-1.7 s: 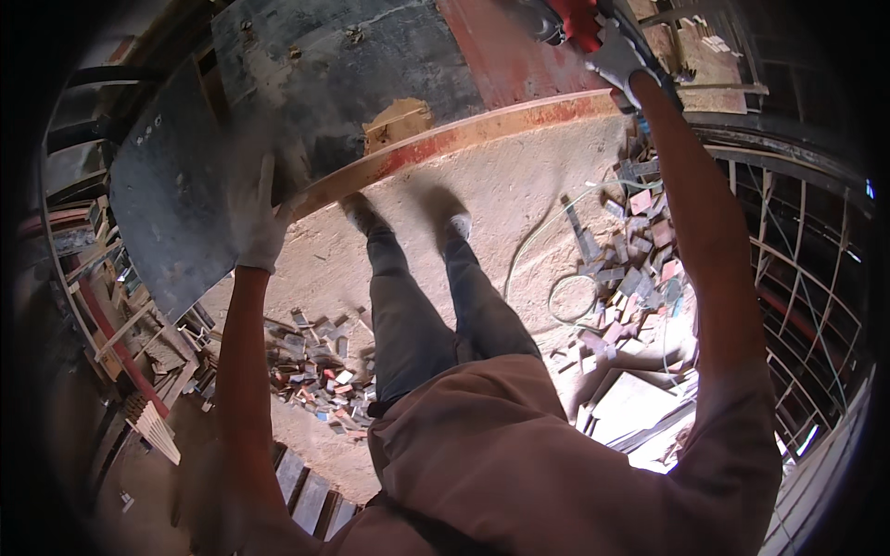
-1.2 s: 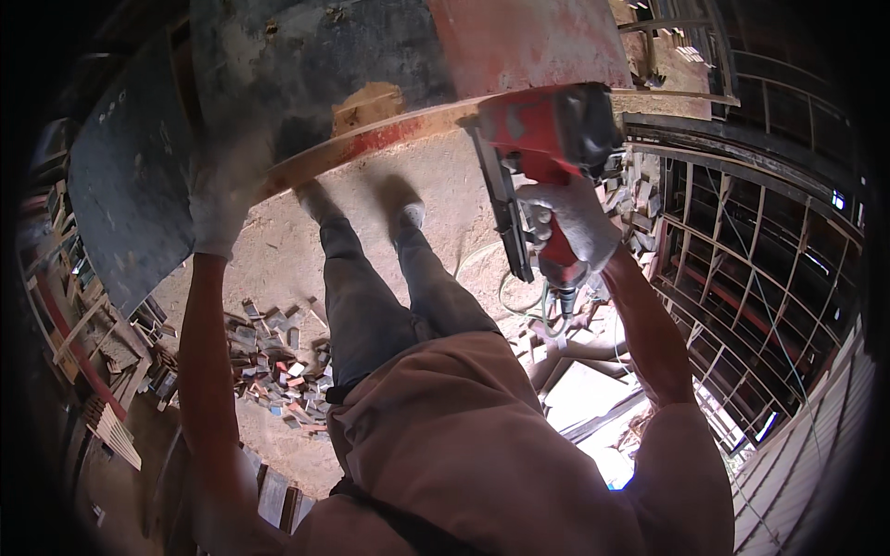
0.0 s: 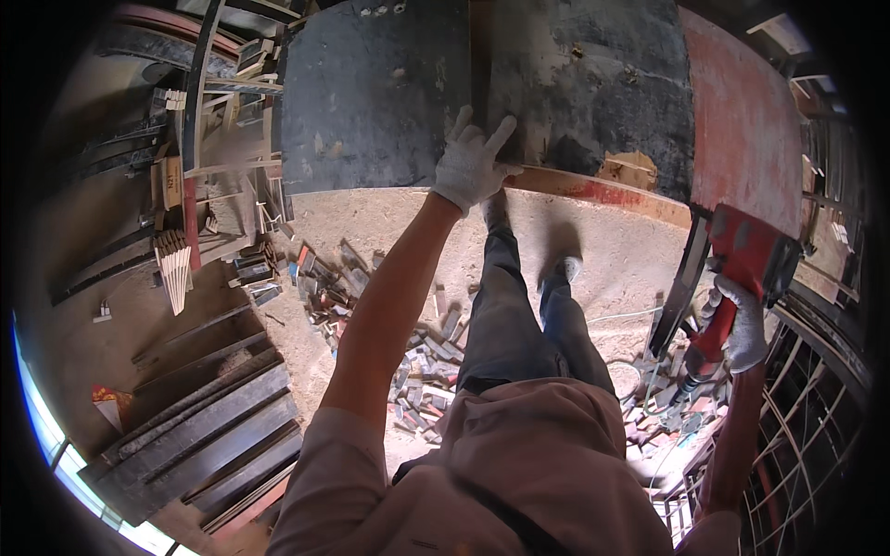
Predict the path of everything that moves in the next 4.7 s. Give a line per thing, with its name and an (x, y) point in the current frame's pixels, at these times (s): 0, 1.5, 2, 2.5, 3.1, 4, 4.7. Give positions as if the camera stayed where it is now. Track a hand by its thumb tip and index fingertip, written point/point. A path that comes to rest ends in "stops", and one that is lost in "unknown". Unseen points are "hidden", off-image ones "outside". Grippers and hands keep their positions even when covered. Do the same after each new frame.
red pneumatic nail gun: (737, 275) (738, 277) (735, 272) (722, 260) (703, 249) (675, 242) (659, 244)
right hand: (720, 277)/(714, 268) (718, 277)/(711, 278) (717, 278)/(703, 271) (701, 268)/(686, 260) (681, 253)/(666, 252) (655, 247)/(643, 253) (634, 253)/(620, 255)

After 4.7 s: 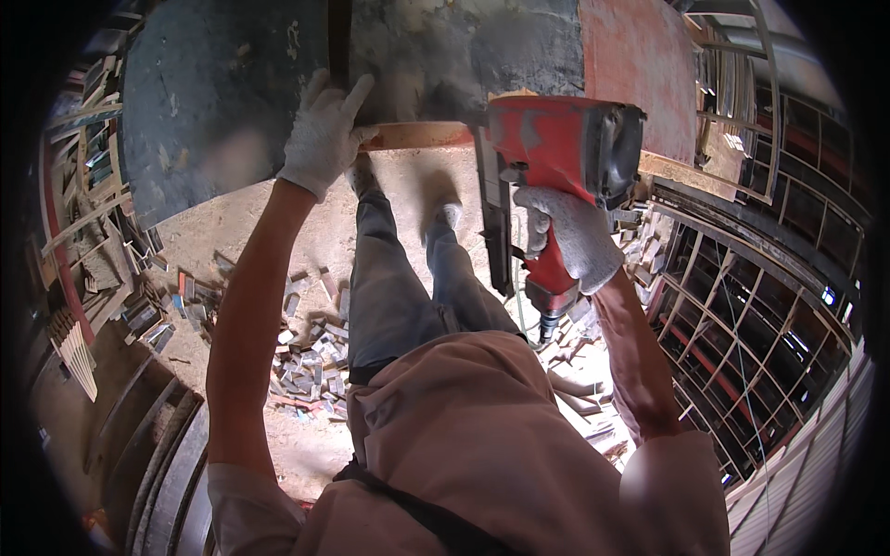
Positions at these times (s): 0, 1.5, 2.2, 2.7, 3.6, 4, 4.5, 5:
red pneumatic nail gun: (559, 181) (582, 52) stops
claw hammer with wooden handle: hidden hidden (637, 225) (499, 143) (459, 97) (442, 92) (453, 166) (506, 186)
left hand: (371, 127)/(370, 75) (329, 152)/(309, 85) (346, 137)/(325, 82) (364, 132)/(340, 60) (369, 135)/(375, 84) (373, 134)/(383, 89) (374, 140)/(385, 95) (370, 140)/(379, 87)
right hand: (529, 194)/(513, 198) (674, 116)/(675, 115) (667, 212)/(652, 189) (488, 119)/(496, 107) (441, 119)/(453, 126) (429, 109)/(461, 97) (419, 171)/(428, 182) (456, 194)/(458, 182)

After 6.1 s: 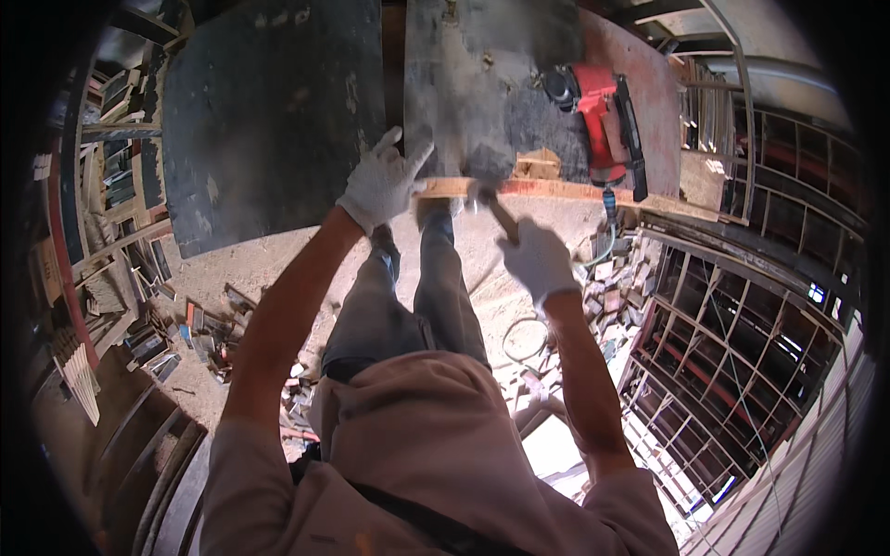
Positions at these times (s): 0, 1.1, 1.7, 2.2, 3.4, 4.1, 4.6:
claw hammer with wooden handle: (503, 220) (512, 187) (529, 268) (523, 285) (418, 254) (382, 222) (430, 242)
left hand: (422, 183)/(433, 140) (419, 184)/(431, 142) (428, 186)/(415, 120) (421, 104)/(384, 107) (403, 90)/(379, 94) (407, 86)/(392, 88) (420, 109)/(382, 94)
right hand: (500, 239)/(521, 234) (509, 206)/(532, 210) (514, 271)/(506, 288) (513, 285)/(502, 281) (442, 268)/(416, 237) (411, 215)/(365, 200) (434, 237)/(409, 241)

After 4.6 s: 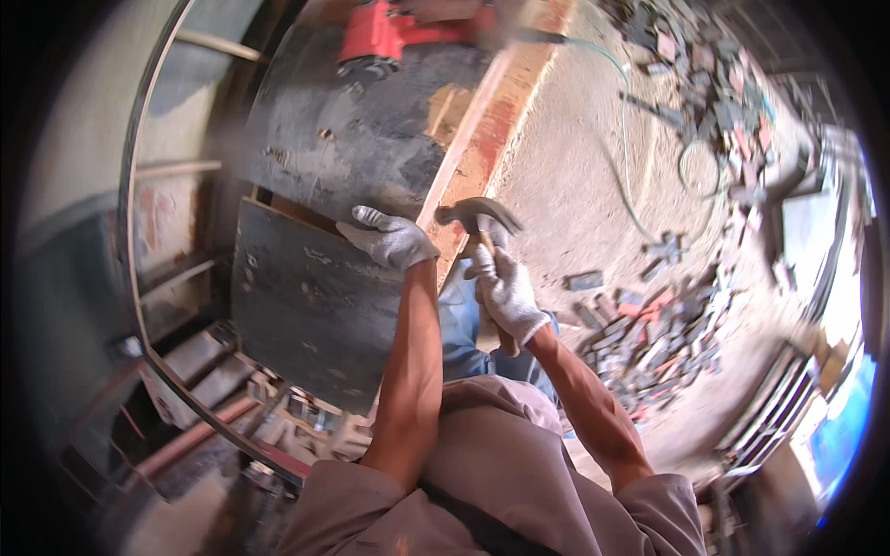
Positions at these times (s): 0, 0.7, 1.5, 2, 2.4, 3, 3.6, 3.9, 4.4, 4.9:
claw hammer with wooden handle: (484, 253) (542, 180) (410, 96) (403, 95) (410, 90) (432, 126) (460, 135) (462, 134) (518, 182) (469, 147)
worn grey and red plywood panel: (369, 90) (369, 90) (381, 87) (378, 94) (388, 93) stops
left hand: (358, 209)/(342, 227) (357, 199)/(355, 216) (348, 210)/(346, 220) (327, 215)/(314, 222) (321, 202)/(322, 219) (335, 206)/(338, 217) (336, 199)/(341, 218) (328, 201)/(335, 215) (332, 200)/(337, 213) (332, 200)/(342, 212)
right hand: (477, 252)/(475, 268) (534, 190)/(543, 205) (402, 107)/(414, 101) (400, 113)/(415, 112) (401, 111)/(415, 111) (435, 146)/(453, 144) (475, 172)/(479, 158) (479, 155)/(481, 152) (536, 202)/(538, 193) (474, 184)/(479, 163)

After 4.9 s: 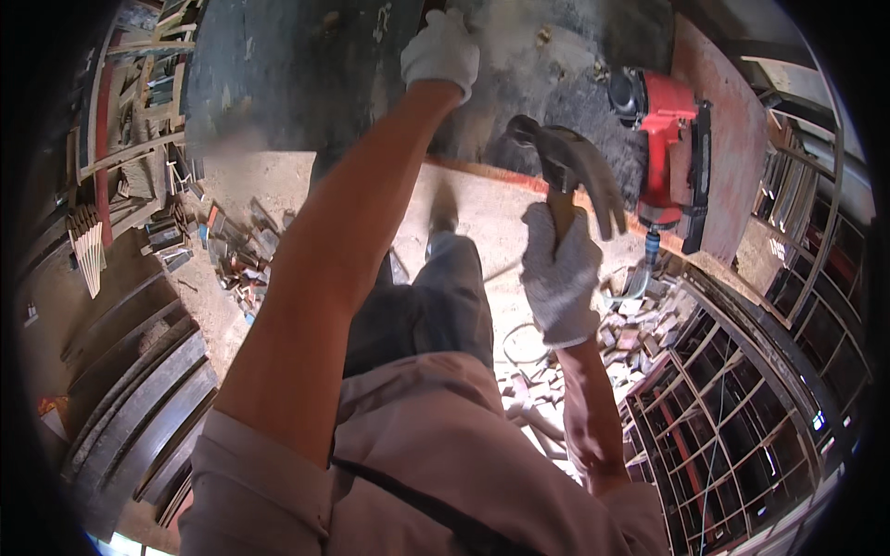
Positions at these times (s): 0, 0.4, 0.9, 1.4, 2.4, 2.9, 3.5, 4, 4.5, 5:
claw hammer with wooden handle: (560, 202) (533, 185) (519, 201) (584, 135) (500, 103) (474, 151) (490, 90) (506, 117) (514, 133) (512, 195)
worn grey and red plywood panel: (598, 86) (597, 87) (597, 93) (620, 106) (591, 76) (595, 85) (611, 78) (570, 58) (604, 84) (589, 82)
left hand: (459, 20)/(442, 29) (456, 15)/(440, 32) (461, 15)/(445, 29) (467, 8)/(449, 25) (455, 54)/(448, 28) (475, 21)/(482, 10) (503, 31)/(504, 29) (497, 15)/(505, 26) (494, 31)/(485, 42) (484, 31)/(476, 44)
right hand: (523, 212)/(541, 208) (518, 202)/(531, 207) (512, 213)/(533, 221) (539, 173)/(556, 171) (499, 129)/(488, 102) (469, 161)/(506, 173) (463, 118)/(506, 148) (518, 138)/(530, 122) (492, 150)/(511, 144) (487, 211)/(504, 216)

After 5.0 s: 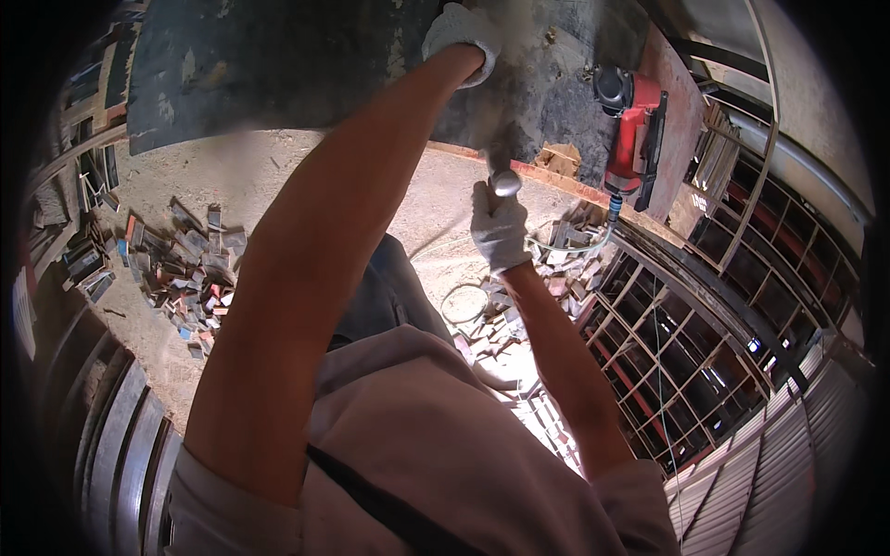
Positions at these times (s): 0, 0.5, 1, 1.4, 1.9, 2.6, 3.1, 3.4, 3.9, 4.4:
claw hammer with wooden handle: (501, 174) (573, 146) (579, 127) (533, 167) (532, 202) (529, 170) (502, 192) (489, 200) (443, 201) (473, 212)
worn grey and red plywood panel: (577, 76) (570, 68) (560, 65) (581, 93) (566, 90) (572, 94) (571, 97) (571, 100) (562, 90) (560, 89)
left hand: (485, 14)/(467, 24) (468, 12)/(454, 13) (461, 34)/(445, 34) (488, 36)/(463, 36) (459, 34)/(435, 38) (456, 37)/(438, 35) (456, 31)/(438, 34) (461, 25)/(436, 29) (436, 48)/(427, 46) (436, 15)/(413, 24)
right hand: (477, 189)/(491, 193) (563, 162)/(537, 176) (537, 148)/(549, 145) (543, 167)/(552, 158) (519, 203)/(528, 235) (509, 167)/(516, 183) (489, 202)/(503, 210) (468, 203)/(475, 213) (429, 180)/(422, 191) (462, 215)/(440, 211)

